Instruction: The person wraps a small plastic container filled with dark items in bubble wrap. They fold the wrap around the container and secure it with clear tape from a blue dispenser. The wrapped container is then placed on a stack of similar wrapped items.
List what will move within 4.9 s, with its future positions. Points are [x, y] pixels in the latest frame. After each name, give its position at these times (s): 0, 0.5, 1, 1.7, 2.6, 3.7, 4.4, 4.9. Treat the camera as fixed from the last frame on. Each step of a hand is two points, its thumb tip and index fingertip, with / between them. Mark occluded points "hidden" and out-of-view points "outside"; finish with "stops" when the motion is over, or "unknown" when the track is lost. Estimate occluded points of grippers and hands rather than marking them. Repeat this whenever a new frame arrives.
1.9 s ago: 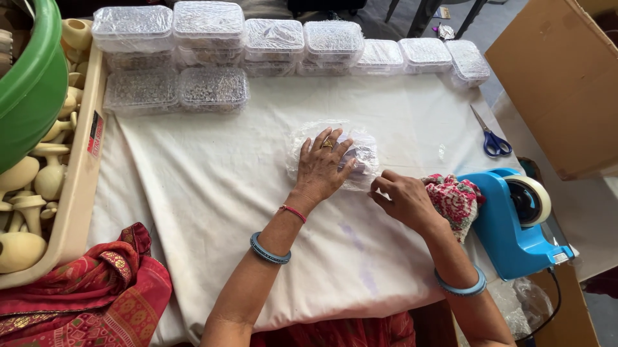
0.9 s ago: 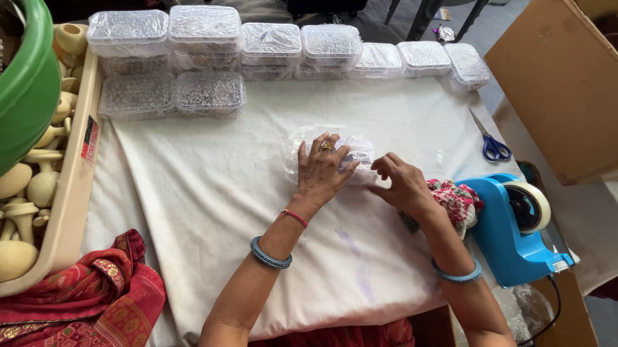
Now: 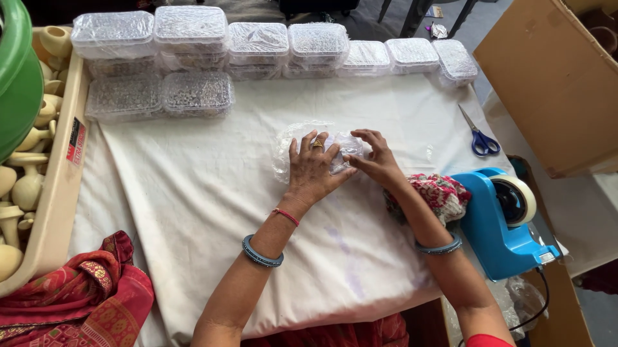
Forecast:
left hand: [354, 175]/[336, 152] [335, 154]/[330, 145] [325, 197]/[315, 173] [328, 157]/[327, 154] [292, 154]/[297, 143] [313, 174]/[310, 161] [318, 155]/[294, 131] [318, 150]/[307, 137]
right hand: [345, 159]/[351, 135] [347, 160]/[346, 140] [345, 160]/[345, 140] [330, 173]/[346, 140] [326, 167]/[347, 139] [327, 153]/[346, 139] [320, 160]/[347, 140] [321, 160]/[346, 140]

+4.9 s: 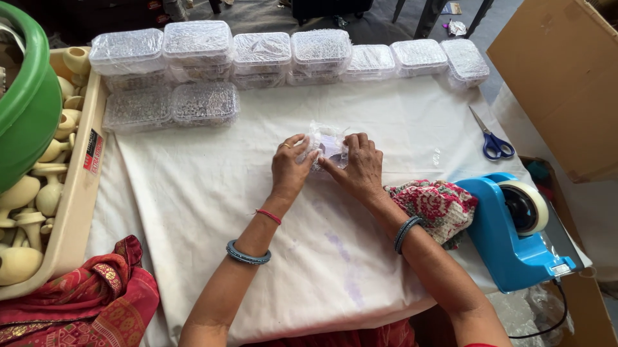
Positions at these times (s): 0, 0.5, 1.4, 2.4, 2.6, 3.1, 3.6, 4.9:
small plastic container in clear bubble wrap: [329, 151] [333, 154] [335, 162] stops
left hand: [318, 153]/[307, 139] [330, 164]/[322, 146] [339, 172]/[346, 154] [338, 172]/[346, 158] [341, 171]/[345, 159] [341, 173]/[341, 163] [340, 173]/[336, 167] [345, 172]/[348, 157]
right hand: [320, 162]/[345, 142] [333, 157]/[342, 145] [358, 124]/[356, 121] [326, 142]/[333, 127] [334, 150]/[325, 137] [331, 157]/[330, 153] [329, 158]/[328, 151] [332, 150]/[331, 135]

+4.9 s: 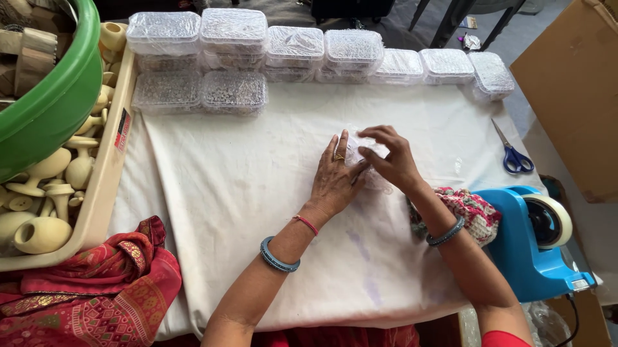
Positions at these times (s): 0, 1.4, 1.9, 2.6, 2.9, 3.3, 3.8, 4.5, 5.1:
small plastic container in clear bubble wrap: [361, 164] [361, 163] [365, 167] [365, 172] [370, 176] [371, 182] [372, 179] stops
left hand: [367, 173]/[371, 158] [365, 174]/[363, 153] [366, 175]/[360, 153] [374, 190]/[363, 145] [375, 190]/[359, 149] [375, 200]/[361, 154] [375, 196]/[357, 151] [367, 192]/[366, 149] [373, 195]/[373, 160]
right hand: [359, 149]/[359, 134] [373, 128]/[371, 121] [359, 137]/[359, 136] [376, 164]/[374, 151] [397, 157]/[394, 152] [381, 154]/[381, 151] [380, 179]/[383, 154] [367, 188]/[359, 166] [388, 157]/[380, 154]

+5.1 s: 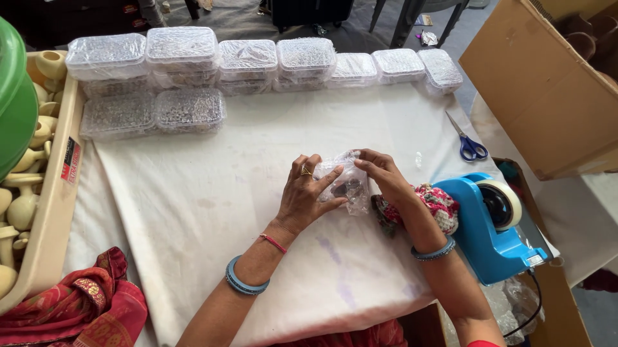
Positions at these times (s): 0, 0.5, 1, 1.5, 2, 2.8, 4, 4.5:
left hand: [345, 201]/[341, 167] [344, 203]/[340, 172] [346, 203]/[340, 177] [346, 204]/[342, 181] [350, 205]/[342, 180] [350, 204]/[341, 175] [347, 205]/[345, 162] [347, 204]/[339, 158]
right hand: [357, 162]/[349, 160] [353, 164]/[350, 160] [346, 163]/[343, 161] [344, 162]/[350, 146] [355, 143]/[350, 139] [349, 168]/[345, 162] [357, 177]/[356, 159] [348, 171]/[348, 157]

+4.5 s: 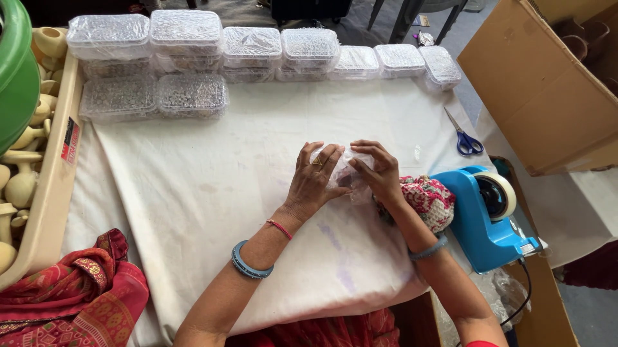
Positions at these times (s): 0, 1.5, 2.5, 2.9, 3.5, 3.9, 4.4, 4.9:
small plastic container in clear bubble wrap: [346, 173] [337, 164] [338, 164] [337, 163] [337, 170] stops
left hand: [349, 194]/[343, 148] [348, 180]/[333, 151] [349, 178]/[332, 154] [347, 178]/[332, 156] [350, 183]/[336, 163] [347, 182]/[334, 163] [345, 184]/[333, 166] [341, 185]/[329, 165]
right hand: [351, 161]/[351, 148] [359, 179]/[354, 175] [354, 155]/[357, 147] [345, 164]/[339, 155] [359, 165]/[349, 164] [366, 172]/[363, 167] [537, 229]/[533, 224] [510, 225]/[506, 229]

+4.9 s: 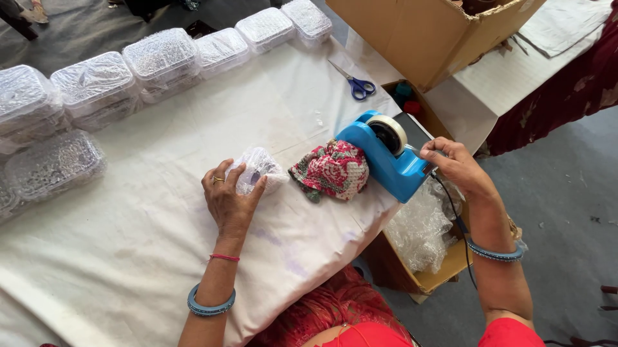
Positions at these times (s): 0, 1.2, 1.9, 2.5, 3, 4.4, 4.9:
strip of clear tape: [416, 151] [462, 168] [248, 149] [255, 156] [262, 160] hidden hidden
left hand: [265, 181]/[244, 167] [263, 179]/[241, 168] [270, 179]/[248, 167] [270, 179]/[249, 167] [272, 177]/[248, 166] [261, 180]/[231, 162] [262, 179]/[233, 161]
right hand: [423, 154]/[422, 158] [466, 169]/[474, 169] [241, 145]/[253, 149] [251, 154]/[259, 153] [256, 157]/[265, 153] [403, 174]/[403, 167] [434, 157]/[427, 153]

